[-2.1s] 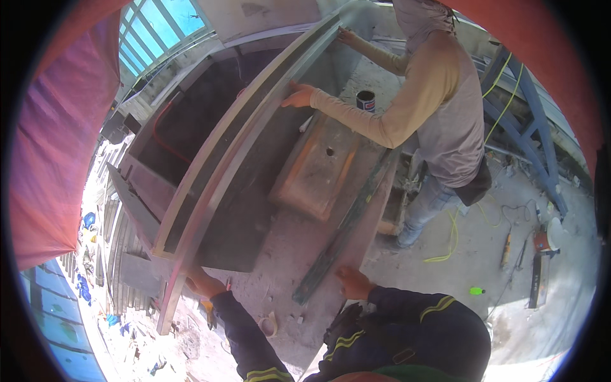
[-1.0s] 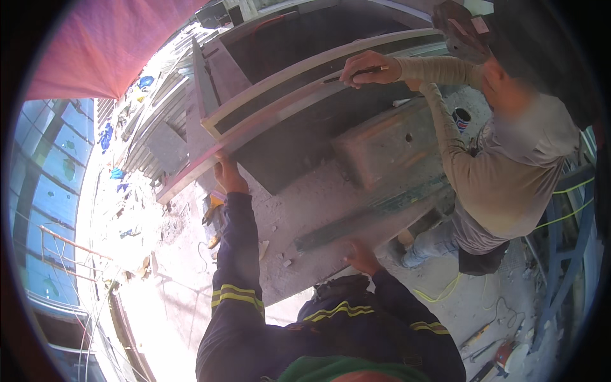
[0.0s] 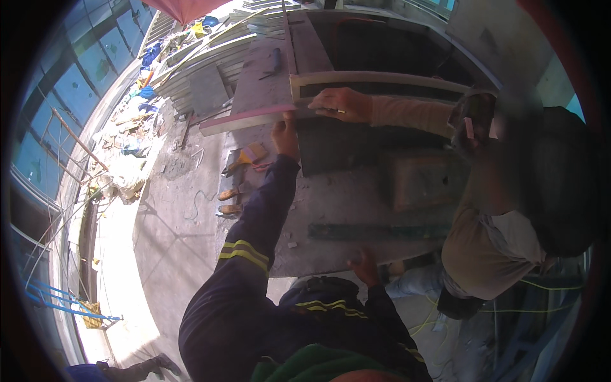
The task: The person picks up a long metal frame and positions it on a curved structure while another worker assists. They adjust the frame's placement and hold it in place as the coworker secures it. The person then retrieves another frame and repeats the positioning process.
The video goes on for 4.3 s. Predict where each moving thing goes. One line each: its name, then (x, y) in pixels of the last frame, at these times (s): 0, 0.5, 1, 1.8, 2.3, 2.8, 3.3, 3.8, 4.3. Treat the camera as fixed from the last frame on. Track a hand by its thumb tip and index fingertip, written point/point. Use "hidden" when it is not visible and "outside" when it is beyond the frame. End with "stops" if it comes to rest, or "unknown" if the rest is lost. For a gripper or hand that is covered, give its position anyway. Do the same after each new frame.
long aluminum bar: (368, 110) (370, 106) (392, 106) (412, 106) (413, 105) (411, 105) (407, 106) (406, 111) (419, 130)
left hand: (286, 112)/(292, 113) (287, 114)/(293, 124) (282, 112)/(291, 122) (281, 111)/(289, 116) (281, 110)/(288, 116) (282, 109)/(288, 117) (280, 110)/(284, 112) (263, 115)/(272, 114) (297, 125)/(305, 125)
right hand: (348, 262)/(357, 247) (348, 263)/(359, 249) (346, 262)/(356, 249) (343, 261)/(355, 249) (343, 261)/(354, 248) (342, 261)/(354, 248) (344, 268)/(355, 256) (344, 288)/(354, 282) (347, 297)/(353, 295)

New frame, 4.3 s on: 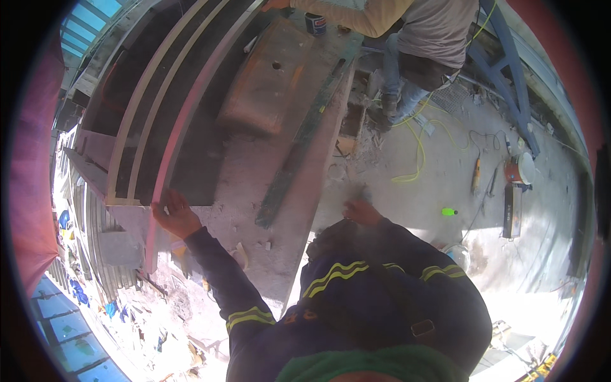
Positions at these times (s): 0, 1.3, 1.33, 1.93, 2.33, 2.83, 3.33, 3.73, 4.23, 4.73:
long aluminum bar: (205, 78) (264, 2) (260, 5) outside outside outside (232, 0) stops
left hand: (151, 206)/(157, 196) (226, 57)/(226, 61) (225, 59)/(226, 63) (198, 66)/(170, 45) (186, 85)/(152, 55) (184, 86)/(153, 56) (186, 83)/(157, 52) stops
right hand: (345, 214)/(347, 205) (269, 15)/(277, 20) (264, 12)/(272, 17) (239, 5)/(243, 10) (230, 9)/(235, 14) (229, 4)/(232, 9) (231, 4)/(230, 9) (232, 4)/(229, 9) (227, 8)/(227, 14) (209, 48)/(200, 31)

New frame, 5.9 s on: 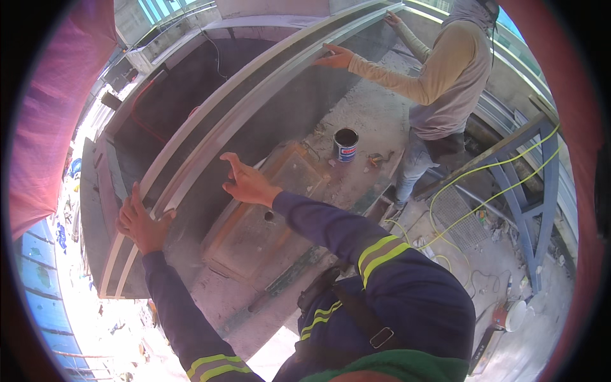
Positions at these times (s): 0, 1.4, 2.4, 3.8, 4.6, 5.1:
long aluminum bar: (265, 93) (244, 110) (230, 123) stops
right hand: (227, 186)/(225, 157) (214, 172)/(212, 143) (215, 170)/(215, 140) (218, 163)/(210, 162) (218, 161)/(212, 163) (216, 176)/(227, 160)

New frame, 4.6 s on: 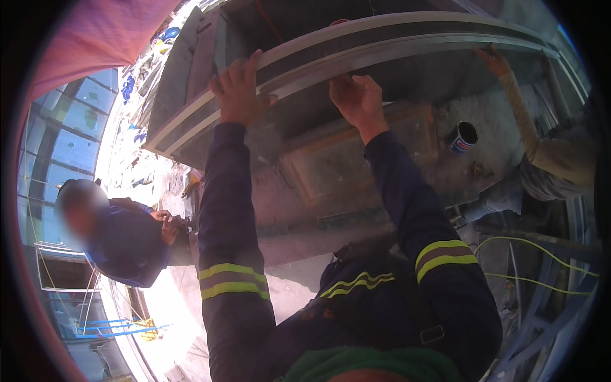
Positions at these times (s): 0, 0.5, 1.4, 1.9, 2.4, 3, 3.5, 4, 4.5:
long aluminum bar: (382, 53) (384, 51) (386, 51) (386, 52) (388, 50) (416, 44) (424, 48) (412, 46) (418, 47)
left hand: (272, 98)/(260, 54) (272, 99)/(259, 53) (273, 99)/(259, 53) (273, 98)/(259, 53) (269, 100)/(256, 53) (263, 100)/(252, 54) stops
right hand: (356, 76)/(348, 75) (343, 89)/(358, 82) (307, 97)/(307, 68) (306, 92)/(306, 65) (311, 97)/(306, 70) (333, 142)/(334, 118) (370, 115)/(378, 104) (427, 57)/(430, 57) (427, 45)/(434, 47)

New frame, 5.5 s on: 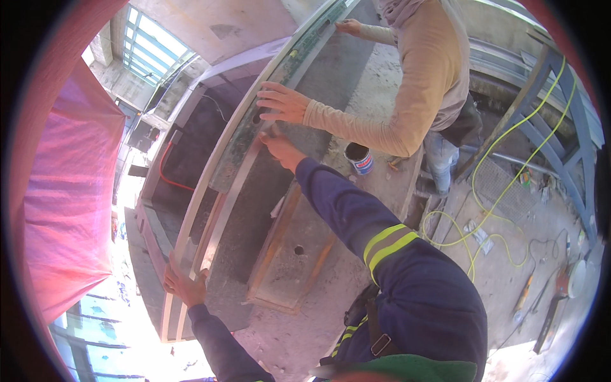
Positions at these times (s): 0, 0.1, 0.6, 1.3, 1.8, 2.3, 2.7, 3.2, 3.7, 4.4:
long aluminum bar: (259, 143) (260, 142) (260, 139) (261, 137) (262, 134) (258, 145) (257, 145) (252, 143) (244, 149) (241, 166)
green spirit level: (270, 97) (270, 97) (270, 97) (270, 97) (270, 97) (267, 100) (268, 97) (278, 129) (305, 129) (417, 163)
right hand: (260, 134)/(271, 129) (261, 133)/(272, 127) (259, 133)/(274, 125) (260, 132)/(274, 125) (263, 133)/(280, 126) (256, 99)/(279, 100) (252, 103)/(269, 103) (259, 147)/(270, 149) (314, 196)/(318, 184) (456, 257)/(458, 249)

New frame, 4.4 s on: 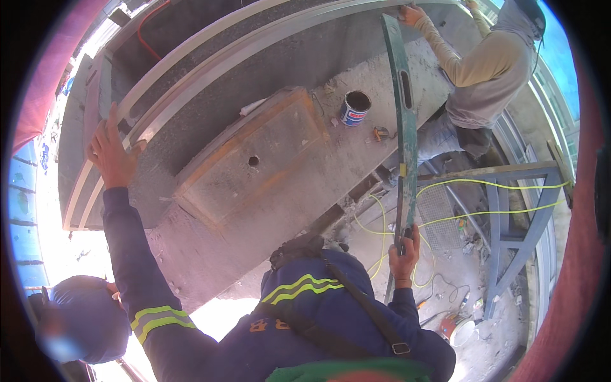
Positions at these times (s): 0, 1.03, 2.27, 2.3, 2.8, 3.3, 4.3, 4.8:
long aluminum bar: (250, 44) (247, 45) (255, 45) (256, 44) (278, 31) (279, 31) (260, 55) (290, 81)
green spirit level: (408, 148) (375, 132) (314, 82) stops
left hand: (136, 143)/(114, 106) (140, 143)/(117, 102) (142, 150)/(117, 107) (142, 150)/(117, 107) (139, 146)/(114, 106) (138, 145)/(113, 106) (144, 145)/(118, 102) (165, 189)/(147, 165)
right hand: (395, 247)/(401, 241) (379, 120)/(374, 122) (309, 105)/(322, 99) (308, 117)/(320, 109) (332, 188)/(336, 187) (324, 190)/(326, 189) (262, 33)/(282, 52) (307, 65)/(309, 72)

